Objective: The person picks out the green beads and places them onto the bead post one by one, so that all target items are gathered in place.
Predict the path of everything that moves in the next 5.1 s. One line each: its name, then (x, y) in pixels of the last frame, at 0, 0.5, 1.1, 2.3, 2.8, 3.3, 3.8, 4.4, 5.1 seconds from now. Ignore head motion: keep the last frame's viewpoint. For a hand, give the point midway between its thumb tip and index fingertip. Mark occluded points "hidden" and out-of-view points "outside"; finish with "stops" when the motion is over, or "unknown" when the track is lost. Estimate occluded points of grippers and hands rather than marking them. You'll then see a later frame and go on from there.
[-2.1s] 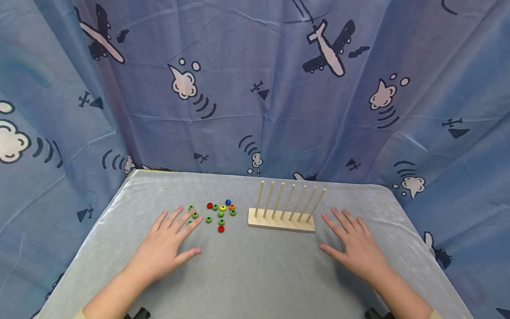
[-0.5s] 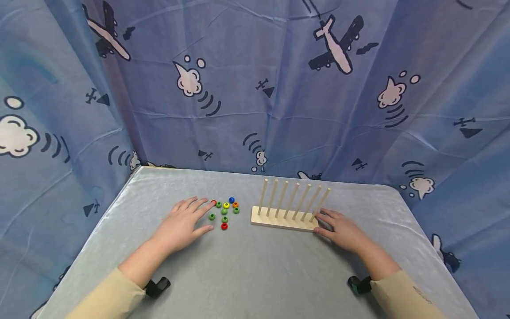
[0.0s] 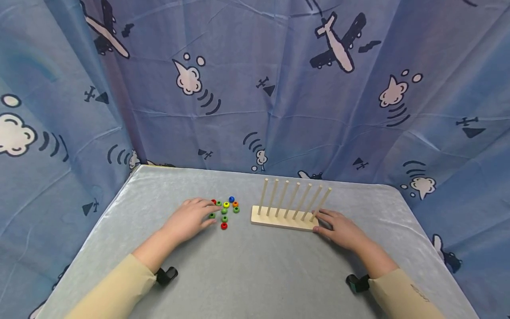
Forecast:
green bead: (225, 219) (225, 219) (226, 219) (226, 210) (234, 204) (246, 190) (260, 180) (269, 177) (268, 181)
left hand: (228, 214) (234, 216) (235, 220) (237, 209) (244, 205) (257, 191) (271, 181) (280, 179) (279, 183)

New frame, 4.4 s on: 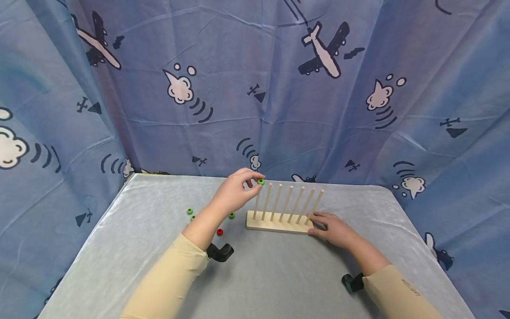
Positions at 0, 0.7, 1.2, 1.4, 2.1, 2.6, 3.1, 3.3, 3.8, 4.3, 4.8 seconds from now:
green bead: (261, 182) (260, 185) (259, 188) (259, 190) (257, 202) (255, 211) (254, 217) stops
left hand: (272, 183) (271, 187) (269, 190) (269, 191) (266, 202) (264, 211) (262, 217) (262, 218) (259, 216) (242, 215) (241, 215)

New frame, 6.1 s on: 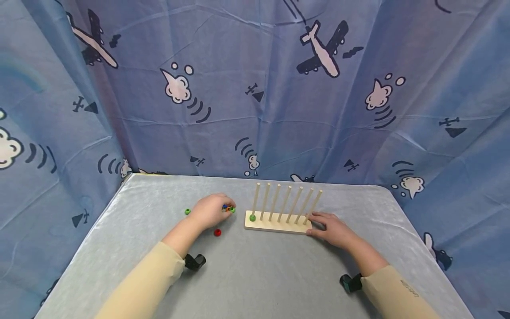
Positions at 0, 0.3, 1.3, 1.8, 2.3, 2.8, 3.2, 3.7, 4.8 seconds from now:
green bead: (232, 209) (233, 206) (238, 192) (247, 185) (257, 181) (260, 182) (259, 183) (258, 186) (254, 210)
left hand: (243, 210) (244, 206) (249, 194) (259, 186) (269, 183) (271, 183) (271, 184) (269, 187) (263, 210)

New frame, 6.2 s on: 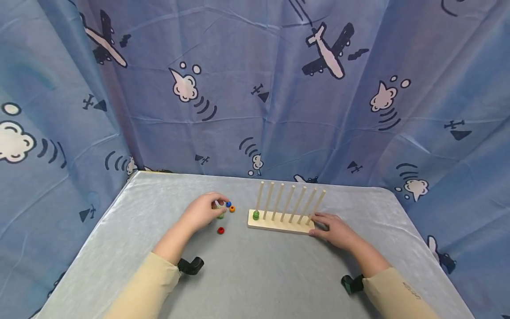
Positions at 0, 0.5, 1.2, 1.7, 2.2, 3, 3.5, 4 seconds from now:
green bead: (190, 225) (190, 225) (190, 225) (191, 224) (195, 218) (215, 201) (237, 192) (254, 185)
left hand: (236, 206) (206, 217) (202, 225) (202, 225) (204, 218) (227, 203) (248, 193) (265, 187)

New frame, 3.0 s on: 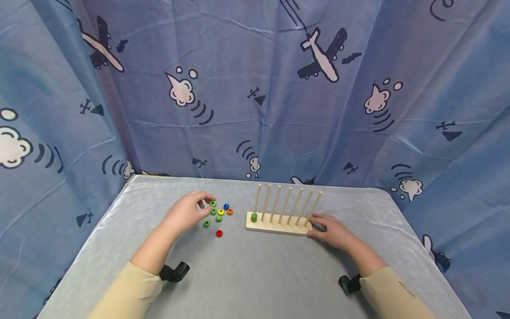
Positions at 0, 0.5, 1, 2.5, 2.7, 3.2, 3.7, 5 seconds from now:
green bead: (213, 204) (235, 194) (251, 187) (259, 186) (258, 188) (258, 194) (256, 203) (255, 212)
left hand: (224, 205) (245, 195) (262, 189) (270, 189) (269, 191) (268, 195) (267, 203) (265, 213)

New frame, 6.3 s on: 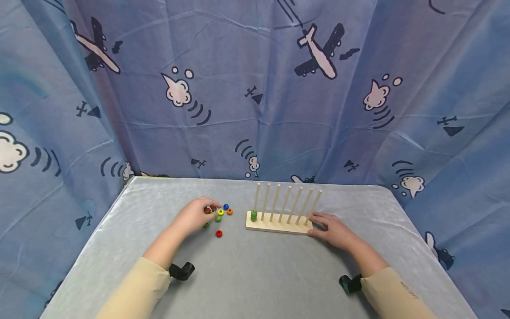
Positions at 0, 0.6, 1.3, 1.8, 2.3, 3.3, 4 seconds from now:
green bead: (218, 219) (218, 219) (218, 219) (221, 219) (220, 218) (239, 195) (255, 186)
left hand: (229, 211) (227, 216) (229, 219) (232, 221) (232, 220) (250, 197) (265, 187)

